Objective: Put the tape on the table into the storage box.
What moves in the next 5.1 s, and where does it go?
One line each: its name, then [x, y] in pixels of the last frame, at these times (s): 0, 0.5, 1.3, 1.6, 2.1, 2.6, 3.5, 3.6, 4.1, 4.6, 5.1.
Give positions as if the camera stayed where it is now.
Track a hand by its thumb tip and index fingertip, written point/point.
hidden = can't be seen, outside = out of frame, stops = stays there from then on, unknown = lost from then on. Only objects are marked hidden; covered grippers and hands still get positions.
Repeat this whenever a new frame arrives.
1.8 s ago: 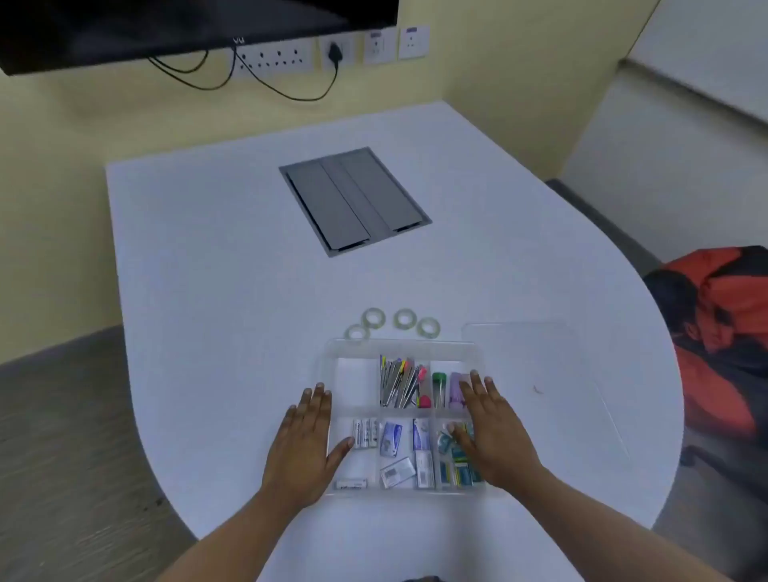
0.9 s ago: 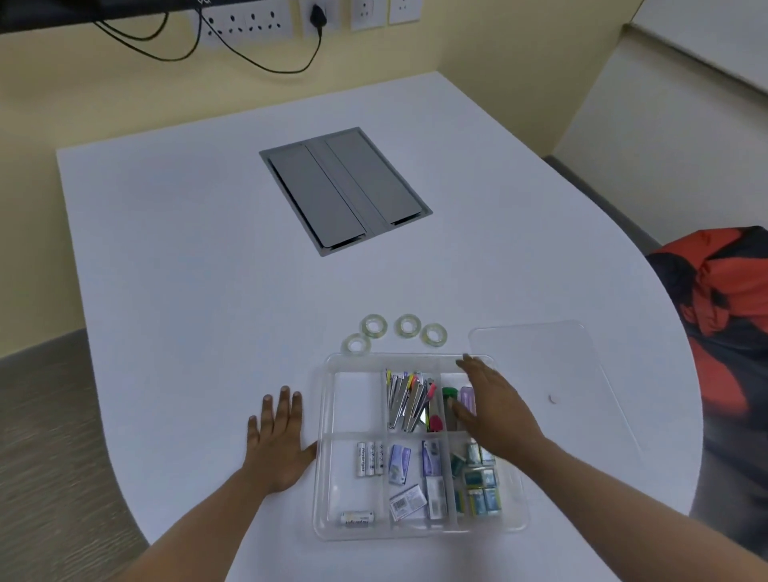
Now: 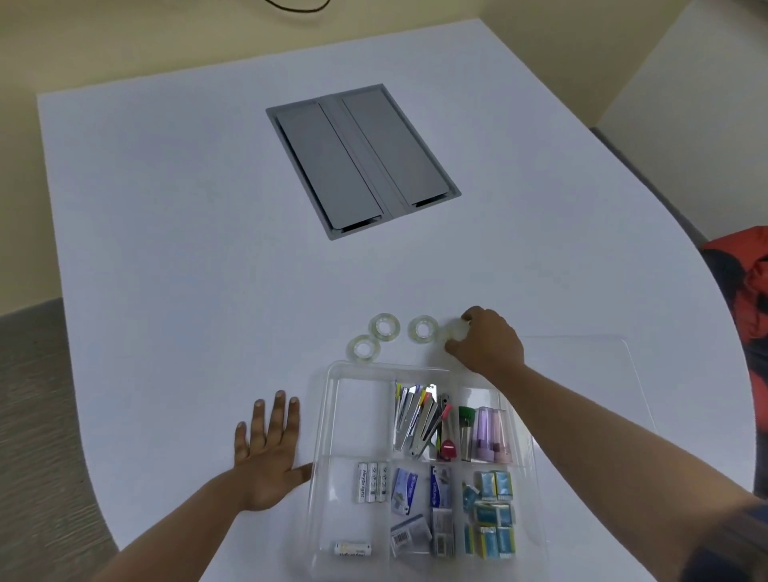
clear tape roll: [456, 331] [366, 428] stops
clear tape roll: [422, 329] [422, 329] [422, 329] [422, 329] [424, 326] [361, 393] [352, 421] stops
clear tape roll: [364, 348] [364, 348] [364, 348] [364, 348] [364, 348] [364, 348] [364, 348] [364, 348] [360, 346] [360, 361] [360, 376]
left hand: [315, 464]/[289, 402] [316, 465]/[289, 401] [315, 464]/[289, 400] [316, 464]/[289, 400] [316, 464]/[291, 401] [316, 465]/[292, 400] [314, 455]/[286, 399] [310, 436]/[290, 394] [376, 344]/[355, 313] [381, 360]/[359, 339] [381, 391]/[377, 353]
right hand: [447, 344]/[463, 322] [371, 442]/[366, 405] [383, 370]/[383, 349] [425, 336]/[421, 305] [427, 337]/[422, 312] [366, 413]/[362, 400] [415, 416]/[439, 361] [416, 415]/[439, 360] [425, 412]/[440, 363] stops

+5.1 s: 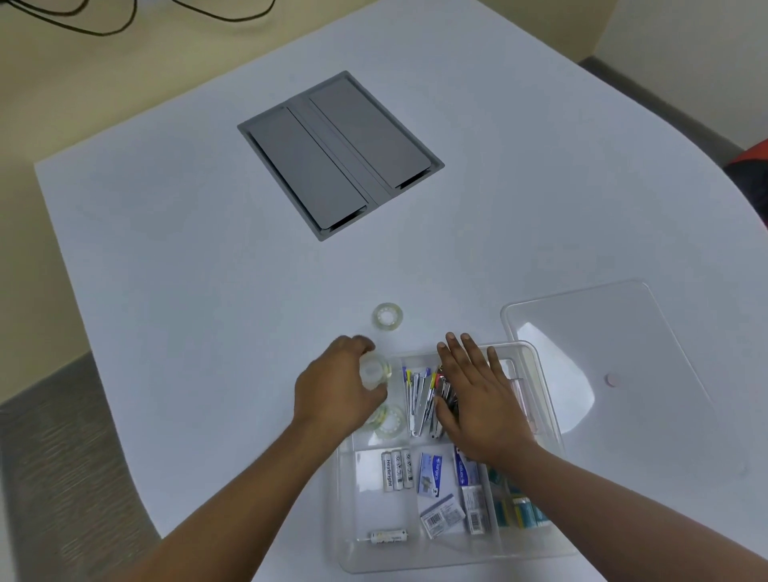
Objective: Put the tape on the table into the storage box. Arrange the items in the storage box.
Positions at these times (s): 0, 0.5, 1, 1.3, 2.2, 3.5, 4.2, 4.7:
clear tape roll: [373, 368] [387, 395] [385, 394] [385, 394] [385, 394] [385, 394] [385, 394] hidden
clear tape roll: [386, 316] [386, 316] [386, 316] [387, 315] [367, 385] [384, 385] [375, 392] [369, 396]
left hand: [384, 382]/[375, 346] [396, 413]/[386, 368] [389, 334]/[377, 309] [392, 332]/[377, 299] [372, 405]/[369, 388] [328, 440]/[283, 401] stops
right hand: [439, 394]/[444, 342] [439, 393]/[444, 342] [439, 393]/[444, 343] [439, 393]/[443, 343] [439, 393]/[444, 343] [395, 400]/[389, 387] [389, 409]/[375, 403] [378, 401]/[378, 397]

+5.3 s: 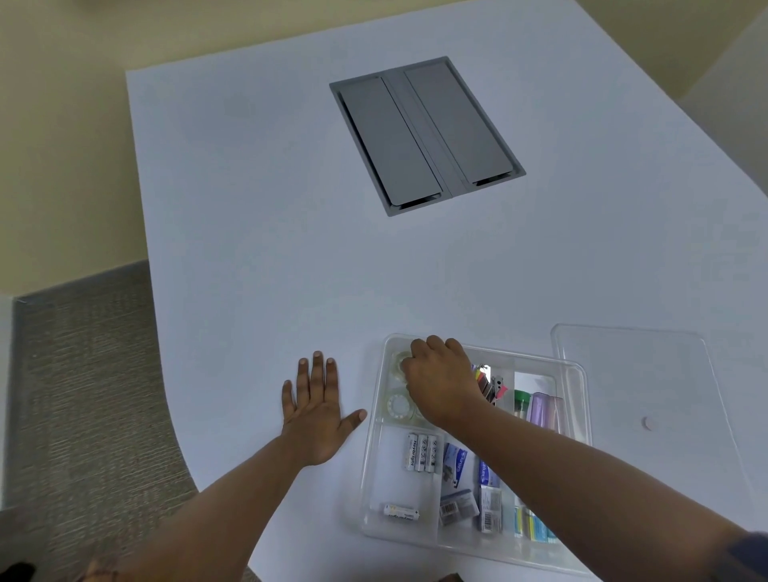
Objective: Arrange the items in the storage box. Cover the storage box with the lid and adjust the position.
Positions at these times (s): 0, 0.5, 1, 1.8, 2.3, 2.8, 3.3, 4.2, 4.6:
clear tape roll: [400, 404] [400, 404] [398, 406] [418, 405] stops
clear plastic lid with red dot: [647, 421] [647, 421] [647, 421] [647, 421] [647, 421] [647, 421] [647, 421] [712, 348] [724, 350]
left hand: [362, 408]/[324, 360] [363, 406]/[324, 360] [363, 407]/[324, 359] [363, 407]/[324, 360] [361, 407]/[323, 360] [360, 406]/[324, 359] [467, 494]/[464, 447] [636, 490]/[619, 430] [651, 433]/[631, 376]
right hand: [432, 389]/[424, 384] [422, 366]/[417, 365] [400, 396]/[410, 386] [434, 395]/[432, 384] [434, 400]/[421, 381] [499, 450]/[491, 435] [625, 567]/[607, 536] outside outside

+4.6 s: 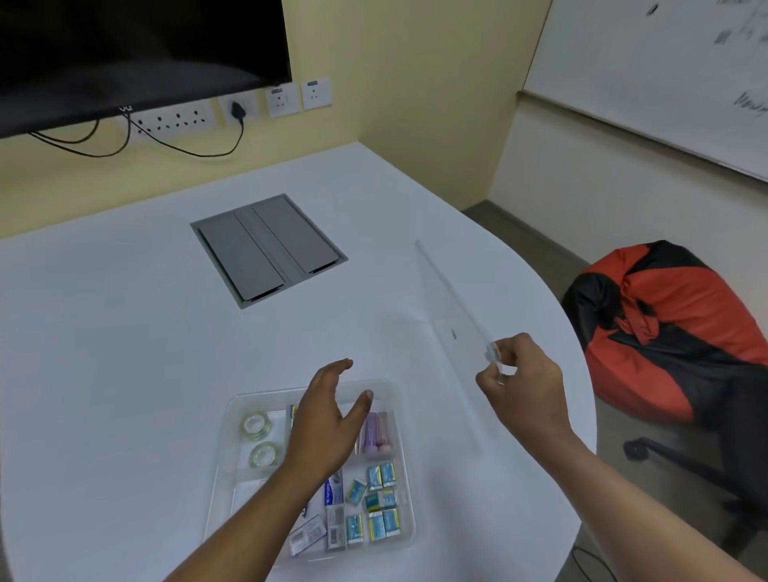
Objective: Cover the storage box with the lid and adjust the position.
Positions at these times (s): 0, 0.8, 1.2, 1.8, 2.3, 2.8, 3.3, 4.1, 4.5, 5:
clear plastic lid with red dot: [456, 338] [358, 381] [331, 459] [328, 464] [329, 471] [328, 477] [326, 471] [339, 412] stops
clear compartment storage box: [308, 470] [308, 470] [308, 470] [308, 470] [317, 474] [317, 476] [315, 474] [330, 424] stops
left hand: [366, 389]/[352, 358] [229, 374]/[231, 356] [240, 479]/[204, 432] [238, 485]/[210, 442] [221, 412]/[226, 418] [235, 398]/[214, 425] [215, 465]/[218, 463] [244, 501]/[252, 484] [247, 494]/[251, 480] [262, 485]/[235, 421]
right hand: [490, 371]/[495, 359] [448, 320]/[456, 291] [368, 422]/[408, 377] [358, 420]/[385, 381] [387, 379]/[389, 404] [372, 376]/[388, 396] [382, 429]/[378, 445] [404, 479]/[405, 473] [410, 472]/[411, 472] [393, 465]/[418, 401]

